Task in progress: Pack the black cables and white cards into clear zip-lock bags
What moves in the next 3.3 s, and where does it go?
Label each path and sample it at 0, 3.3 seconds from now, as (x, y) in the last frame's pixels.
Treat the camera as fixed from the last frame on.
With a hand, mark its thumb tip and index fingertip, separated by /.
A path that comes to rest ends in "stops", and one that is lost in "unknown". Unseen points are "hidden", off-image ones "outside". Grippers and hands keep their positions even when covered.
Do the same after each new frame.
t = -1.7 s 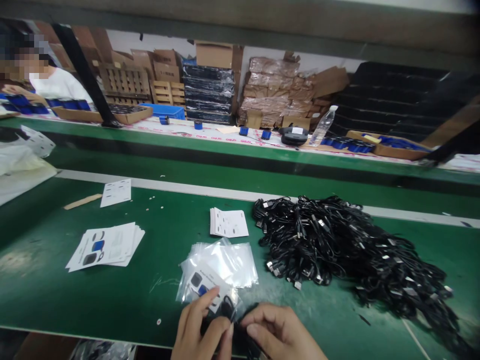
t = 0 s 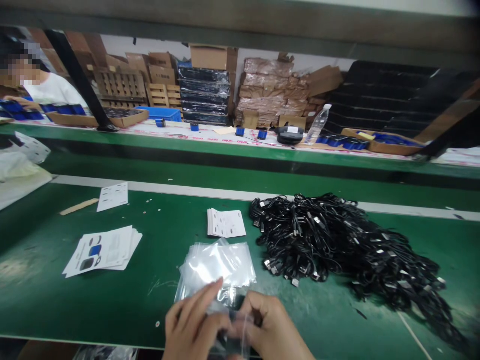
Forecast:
right hand: (233, 328)/(237, 333) (220, 328)/(237, 323)

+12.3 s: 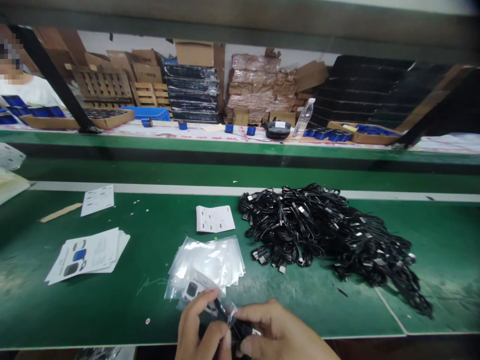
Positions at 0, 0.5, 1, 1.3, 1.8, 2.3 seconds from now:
clear zip-lock bag: hidden (207, 303) (221, 334) (228, 340) (219, 334) (215, 332)
white card with product pictures: hidden (198, 293) (213, 338) (224, 352) (224, 343) (220, 344)
coiled black cable: (234, 327) (218, 317) (215, 337) (220, 345) (217, 337) (210, 336)
right hand: (241, 345)/(227, 314) (232, 323)/(224, 323) (225, 324)/(236, 341) (227, 314)/(232, 331) (237, 301)/(243, 322) (230, 303)/(236, 321)

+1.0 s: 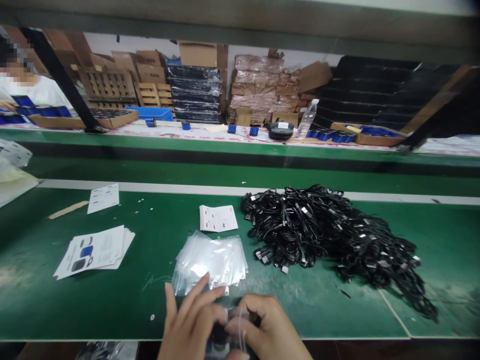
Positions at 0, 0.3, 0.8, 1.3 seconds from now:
white card with product pictures: (217, 335) (229, 349) (228, 340) (224, 341)
left hand: (232, 332)/(226, 327) (228, 322)/(224, 334) (218, 300)/(218, 306) (209, 290)/(212, 309)
right hand: (229, 322)/(240, 338) (231, 311)/(236, 328) (241, 299)/(247, 319) (234, 301)/(240, 319)

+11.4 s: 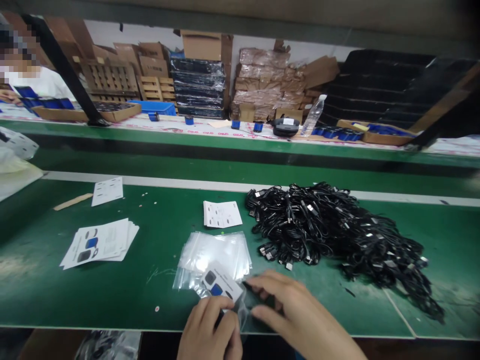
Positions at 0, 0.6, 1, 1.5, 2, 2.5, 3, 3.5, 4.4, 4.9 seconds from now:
clear zip-lock bag: hidden (222, 293) (222, 291) (217, 290) (218, 293) (217, 290) (226, 297) (223, 287) (226, 312) (230, 336)
white card with product pictures: hidden (221, 284) (220, 282) (215, 282) (214, 285) (214, 281) (223, 286) (219, 278) (219, 298) (229, 347)
coiled black cable: hidden (273, 234) (256, 316) (240, 315) (242, 313) (243, 317) (250, 335) (239, 308) (229, 315) (230, 343)
right hand: (258, 295)/(245, 284) (273, 220)/(267, 220) (254, 285)/(253, 300) (245, 311)/(237, 326) (251, 316)/(234, 313) (248, 319)/(231, 319) (262, 332)/(245, 338) (247, 323)/(229, 313) (243, 322)/(244, 334) (249, 321)/(248, 332)

